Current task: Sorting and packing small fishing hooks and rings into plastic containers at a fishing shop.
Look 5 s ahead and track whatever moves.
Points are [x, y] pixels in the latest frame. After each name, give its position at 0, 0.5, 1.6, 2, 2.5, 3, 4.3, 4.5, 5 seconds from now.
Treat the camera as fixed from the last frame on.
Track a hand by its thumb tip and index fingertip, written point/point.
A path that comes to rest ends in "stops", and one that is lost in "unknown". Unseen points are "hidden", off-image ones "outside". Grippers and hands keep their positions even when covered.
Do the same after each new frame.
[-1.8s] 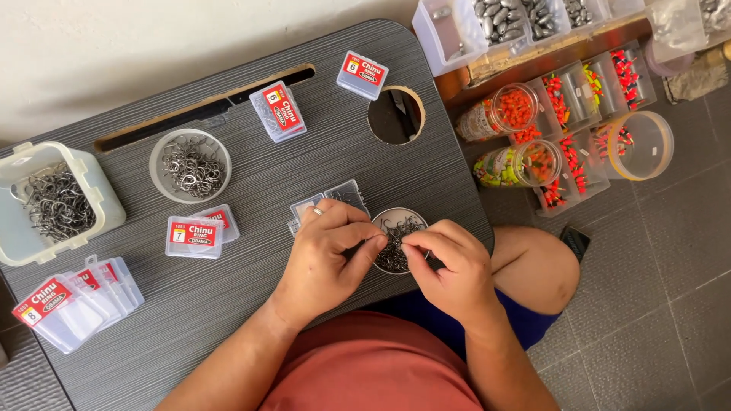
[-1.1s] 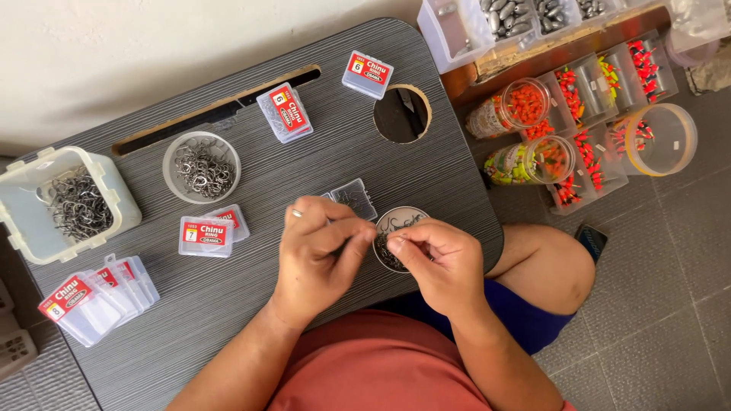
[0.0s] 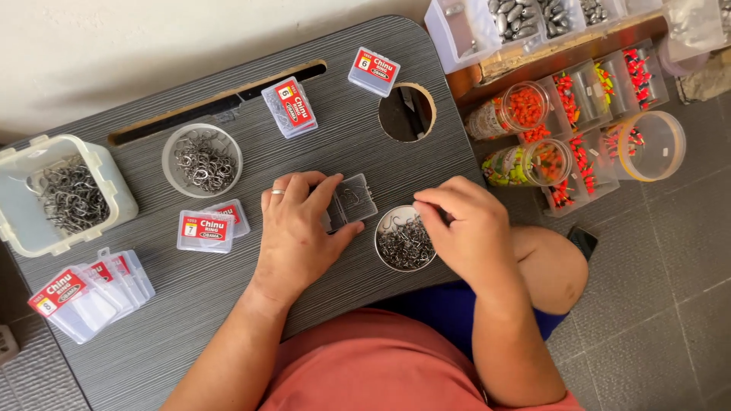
right hand: [420, 200]/[411, 197] [397, 219]/[396, 231] [415, 230]/[407, 225] [400, 226]/[392, 231] [397, 226]/[396, 235] [386, 222]/[385, 220] [400, 235]/[403, 226] [407, 232]/[403, 238] [424, 218]/[417, 223]

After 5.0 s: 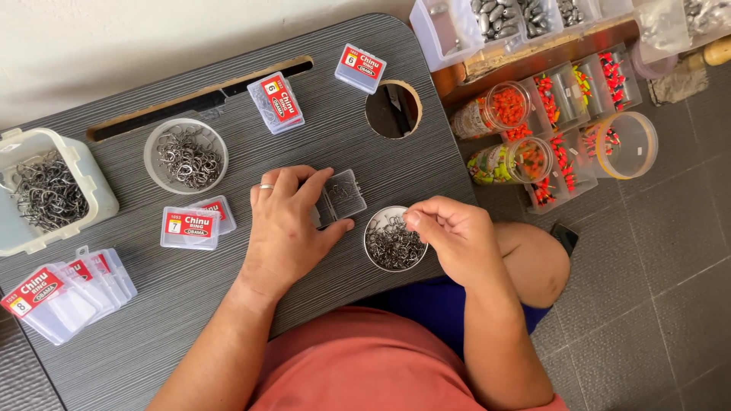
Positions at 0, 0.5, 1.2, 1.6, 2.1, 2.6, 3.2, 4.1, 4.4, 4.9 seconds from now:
right hand: [410, 214]/[403, 218] [392, 201]/[384, 201] [403, 222]/[398, 227] [394, 209]/[388, 214] [384, 225]/[378, 222] [403, 225]/[395, 226] [359, 193]/[345, 193] [398, 234]/[393, 231] [394, 231]/[386, 235] [386, 211]/[381, 201]

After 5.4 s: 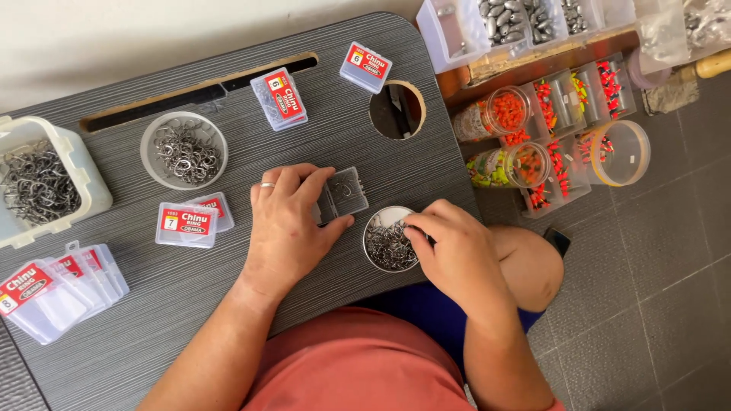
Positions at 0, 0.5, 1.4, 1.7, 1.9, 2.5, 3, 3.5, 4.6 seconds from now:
small clear hinged plastic box: [342, 194] [330, 192] [348, 209] [349, 209] [347, 208] [302, 215] stops
small round metal tin of hooks: [394, 239] [396, 186] [396, 177] stops
left hand: [350, 221]/[330, 171] [341, 219]/[321, 169] [355, 237]/[340, 185] [354, 239]/[339, 185] [365, 233]/[338, 182] [406, 201]/[402, 189] [416, 182]/[413, 186] [406, 170]/[401, 176] [340, 190]/[348, 210]
right hand: [410, 226]/[404, 223] [403, 181]/[407, 167] [404, 175]/[405, 172] [415, 175]/[407, 175] [415, 179]/[410, 175] [422, 184]/[413, 180] [424, 186]/[419, 179] [426, 185]/[421, 179] [376, 204]/[368, 199]

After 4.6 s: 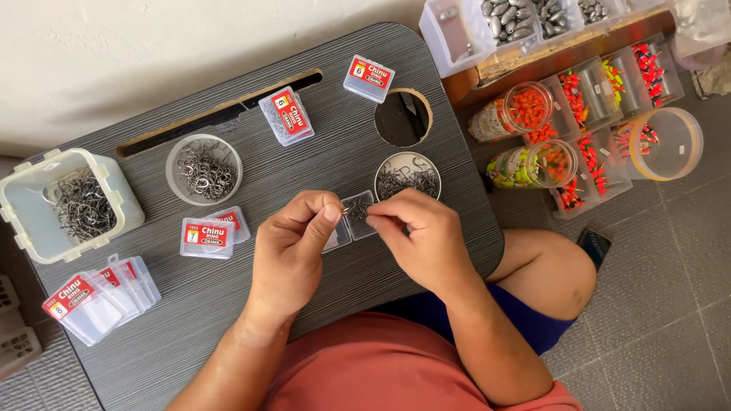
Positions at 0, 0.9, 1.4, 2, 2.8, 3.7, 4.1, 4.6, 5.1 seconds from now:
left hand: [333, 203]/[343, 221] [352, 225]/[359, 243] [347, 219]/[347, 222] [357, 217]/[347, 197] [359, 244]/[346, 194] [362, 243]/[346, 194] [360, 244]/[345, 194] [359, 247]/[344, 197] [360, 252]/[343, 200]
right hand: [374, 213]/[365, 209] [372, 217]/[365, 219] [436, 184]/[430, 178] [442, 194]/[454, 203] [427, 192]/[423, 191] [409, 191]/[411, 182] [418, 195]/[415, 188] stops

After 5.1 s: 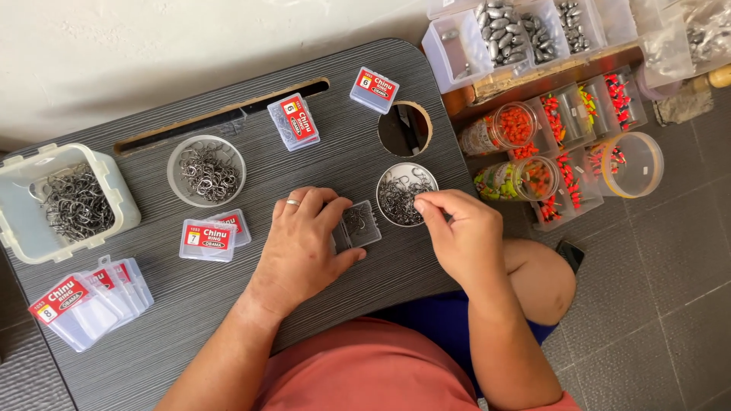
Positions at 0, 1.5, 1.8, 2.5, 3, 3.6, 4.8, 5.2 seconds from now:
left hand: [362, 256]/[348, 205] [359, 224]/[349, 224] [371, 243]/[351, 214] [369, 234]/[362, 208] [353, 217]/[352, 216] [351, 213]/[351, 211] [357, 214]/[357, 206] [365, 221]/[362, 221]
right hand: [421, 201]/[415, 199] [431, 198]/[426, 190] [408, 189]/[407, 181] [414, 207]/[405, 210] [381, 231]/[377, 215] [440, 190]/[439, 186] [418, 200]/[412, 197] [379, 220]/[372, 216]

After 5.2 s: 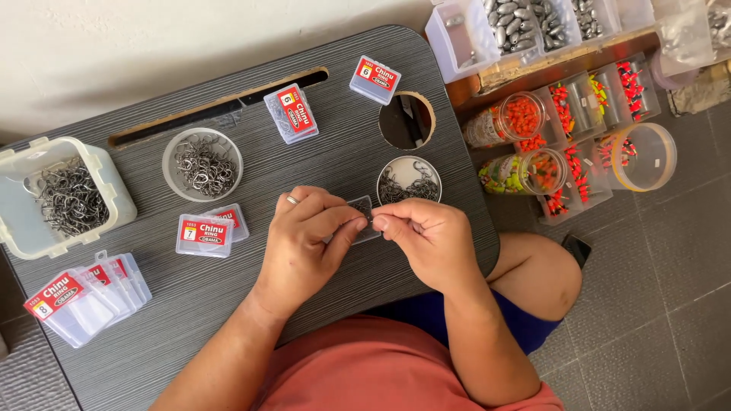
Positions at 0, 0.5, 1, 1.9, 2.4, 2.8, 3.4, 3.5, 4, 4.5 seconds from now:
small clear hinged plastic box: [361, 215] [361, 215] [361, 215] [361, 215] [354, 228] [352, 230] [345, 224] stops
left hand: [364, 217]/[361, 217] [363, 218]/[361, 225] [345, 205]/[344, 211] [343, 205]/[345, 209] [361, 220]/[355, 223] [369, 254]/[363, 210] [355, 251]/[344, 198] [353, 253]/[345, 198] [352, 255]/[340, 199] [354, 252]/[339, 201]
right hand: [378, 216]/[371, 212] [388, 215]/[377, 210] [385, 215]/[377, 209] [367, 224]/[359, 226] [447, 191]/[445, 187] [412, 196]/[401, 201] [414, 192]/[409, 195] [415, 193]/[408, 194] [373, 217]/[366, 216] [396, 193]/[392, 189]

